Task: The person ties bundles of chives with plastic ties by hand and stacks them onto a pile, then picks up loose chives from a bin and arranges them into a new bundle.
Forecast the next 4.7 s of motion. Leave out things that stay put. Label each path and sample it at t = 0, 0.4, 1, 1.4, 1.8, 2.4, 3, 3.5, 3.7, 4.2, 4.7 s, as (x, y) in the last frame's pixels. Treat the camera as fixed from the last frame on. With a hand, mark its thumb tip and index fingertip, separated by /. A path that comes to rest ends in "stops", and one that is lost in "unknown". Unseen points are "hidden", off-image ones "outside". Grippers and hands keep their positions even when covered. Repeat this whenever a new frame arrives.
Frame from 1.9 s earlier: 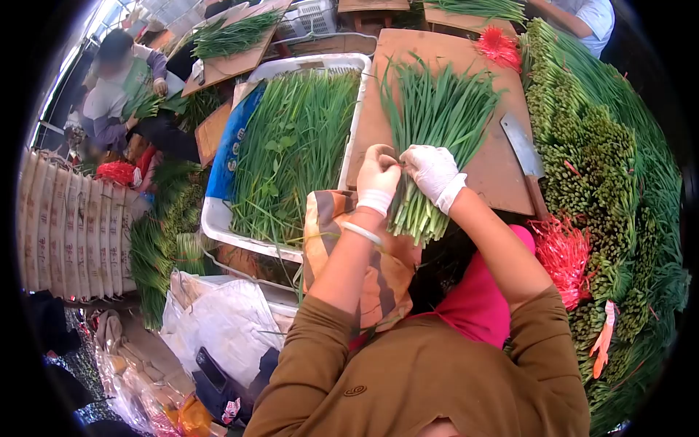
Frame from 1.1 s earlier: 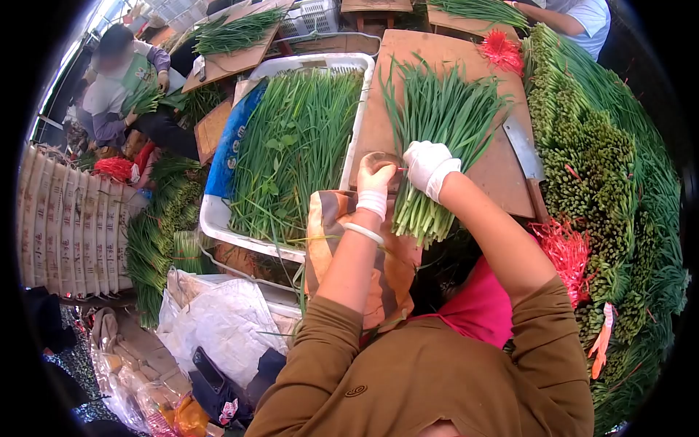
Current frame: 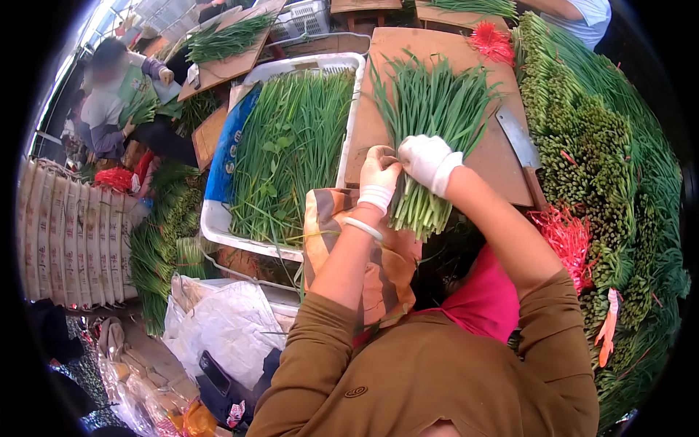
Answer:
bundle of green chives: (430, 133) (445, 143) (455, 134) (449, 133) (450, 137) (449, 136) (446, 139) (450, 153) (455, 154) (496, 101) (468, 80)
red plastic tie: (398, 162) (444, 172) (414, 149) (405, 145) (403, 142) (399, 146) (419, 173) (433, 192) (434, 195) (486, 179) (464, 157)
left hand: (400, 164)/(391, 151) (424, 164)/(416, 148) (406, 148)/(405, 135) (403, 140)/(401, 130) (403, 184)/(381, 170) (379, 185)/(370, 183) (415, 191)/(387, 142) (441, 172)/(411, 147) (451, 177)/(432, 154) (487, 154)/(465, 100) (463, 136)/(456, 111)
right hand: (407, 155)/(409, 155) (452, 206)/(460, 209) (431, 119)/(414, 119) (411, 148)/(402, 141) (407, 148)/(408, 149) (408, 143)/(408, 144) (413, 177)/(412, 178) (454, 206)/(452, 202) (458, 203)/(456, 200) (512, 163)/(512, 162) (487, 134)/(487, 136)

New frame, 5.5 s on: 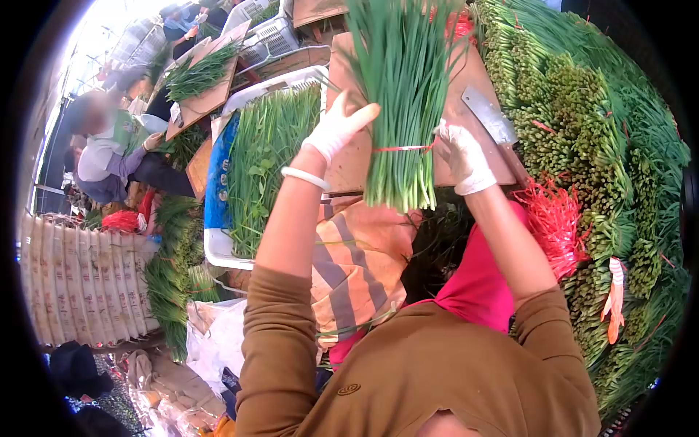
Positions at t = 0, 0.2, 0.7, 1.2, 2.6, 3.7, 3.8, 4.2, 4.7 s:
bundle of green chives: (404, 98) (406, 119) (398, 122) (392, 130) (408, 121) (424, 114) (425, 112) (414, 122) (427, 118)
red plastic tie: (404, 149) (409, 144) (394, 150) (387, 149) (362, 144) hidden hidden (383, 173) (384, 163)
left hand: (374, 112)/(352, 99) (376, 141)/(349, 126) (407, 189)/(380, 144) (388, 216)/(373, 214) (363, 177)/(351, 135) (381, 169)/(356, 128) (391, 174)/(364, 133) (382, 172)/(364, 142) (385, 172)/(369, 138)
right hand: (444, 129)/(441, 126) (446, 141)/(443, 141) (408, 145)/(406, 145) (412, 128)/(407, 129) (374, 142)/(375, 146) (369, 108)/(365, 112) (369, 106)/(365, 111) (393, 193)/(394, 197) (401, 195)/(399, 198)

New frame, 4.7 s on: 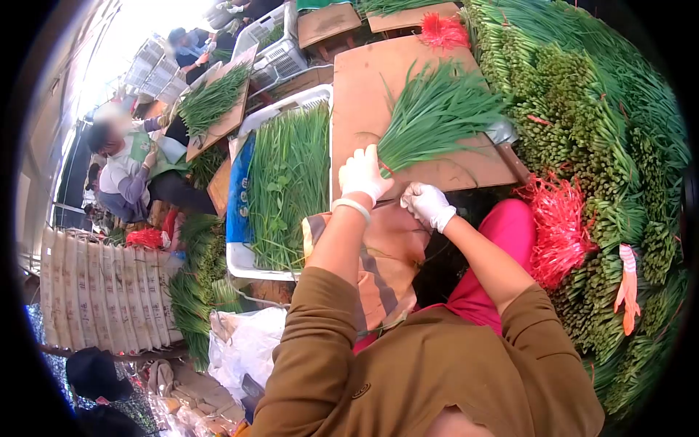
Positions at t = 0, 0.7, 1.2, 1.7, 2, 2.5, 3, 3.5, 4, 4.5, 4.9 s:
bundle of green chives: (424, 126) (374, 166) (370, 163) (369, 161) (369, 163) (368, 162) (368, 161) (367, 164) (360, 166) (362, 168) (366, 165)
red plastic tie: (388, 172) (403, 163) hidden hidden hidden hidden hidden hidden hidden hidden hidden
left hand: (389, 180)/(371, 149) (430, 190)/(444, 199) (428, 172)/(417, 123) stops
right hand: (405, 200)/(404, 204) (506, 157)/(509, 140) (499, 150)/(502, 131) (454, 141)/(458, 138) (565, 109)/(572, 110) (484, 166)/(489, 160) (445, 140)/(451, 140) (572, 223)/(576, 220) (440, 155)/(445, 146) (437, 133)/(441, 130) (527, 129)/(529, 126)

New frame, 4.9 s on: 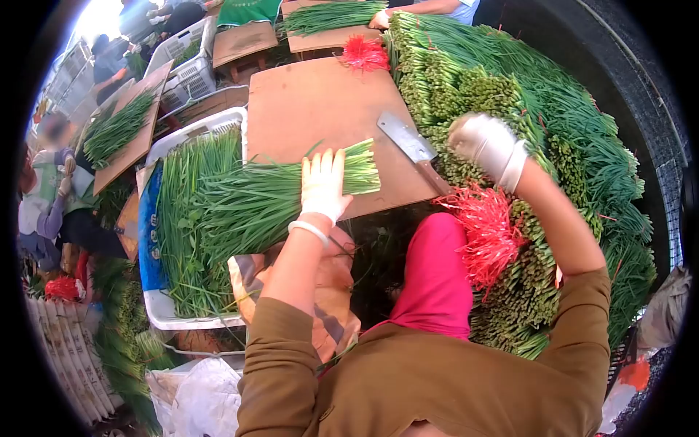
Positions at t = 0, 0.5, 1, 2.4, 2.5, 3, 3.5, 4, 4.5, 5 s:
bundle of green chives: (292, 193) (291, 190) (293, 186) (232, 171) (214, 184) (417, 288) (537, 241) (564, 211) (543, 309) (500, 373)
red plastic tie: hidden hidden hidden (115, 103) (97, 138) (400, 219) (569, 175) (592, 158) (566, 290) (570, 314)
left hand: (348, 195)/(340, 149) (348, 195)/(340, 148) (349, 193)/(339, 147) (90, 136)/(138, 83) (73, 175)/(115, 119) (334, 272)/(413, 185) (518, 347)/(494, 234) (463, 328)/(472, 305) outside/(452, 320) (508, 391)/(525, 329)
right hand: (462, 148)/(462, 145) (500, 93)/(496, 90) (484, 72)/(484, 70) (393, 222)/(387, 195) (425, 207)/(419, 195) (417, 336)/(419, 219) (528, 314)/(520, 237) (571, 313)/(580, 252) (514, 359)/(540, 299) (460, 315)/(460, 264)

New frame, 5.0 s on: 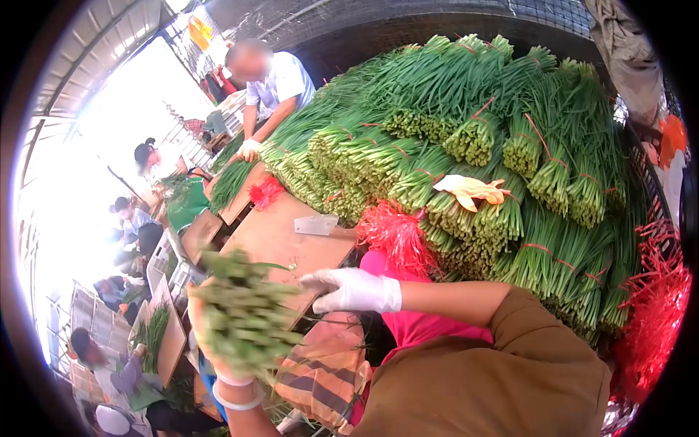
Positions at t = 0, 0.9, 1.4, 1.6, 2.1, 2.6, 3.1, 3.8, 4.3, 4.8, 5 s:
bundle of green chives: (242, 311) (391, 196) (640, 113) hidden (659, 203) (625, 247) (674, 179) (631, 174) (630, 179) (630, 164) (630, 164)
red plastic tie: (297, 262) (413, 249) (643, 129) hidden (656, 231) (617, 269) (683, 240) (632, 194) stops
left hand: (231, 313)/(219, 289) (315, 289)/(311, 265) (313, 306)/(297, 276) (312, 319)/(295, 294) (304, 319)/(283, 299) (307, 317)/(289, 296) (306, 318)/(289, 298) (303, 326)/(289, 305) (306, 327)/(295, 307) stops
right hand: (316, 307)/(297, 282) (423, 203)/(388, 215) (663, 107)/(638, 106) unknown

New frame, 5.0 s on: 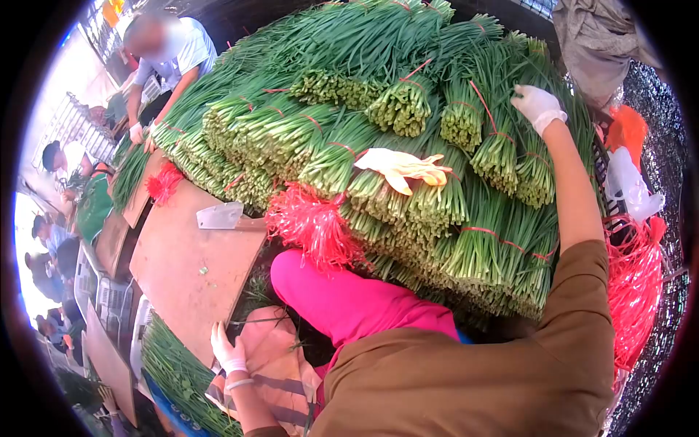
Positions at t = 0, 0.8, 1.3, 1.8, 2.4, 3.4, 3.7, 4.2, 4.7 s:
tied bundle of green chives: (415, 33) (415, 33) (415, 33) (394, 32) (400, 5) (514, 76) (517, 70) stops
right hand: (512, 104)/(517, 95) (469, 117)/(462, 110) (423, 97)/(424, 97) (391, 26)/(365, 10) outside (493, 60)/(505, 60) (440, 31)/(435, 24) (427, 86)/(432, 87) (426, 82)/(423, 78)

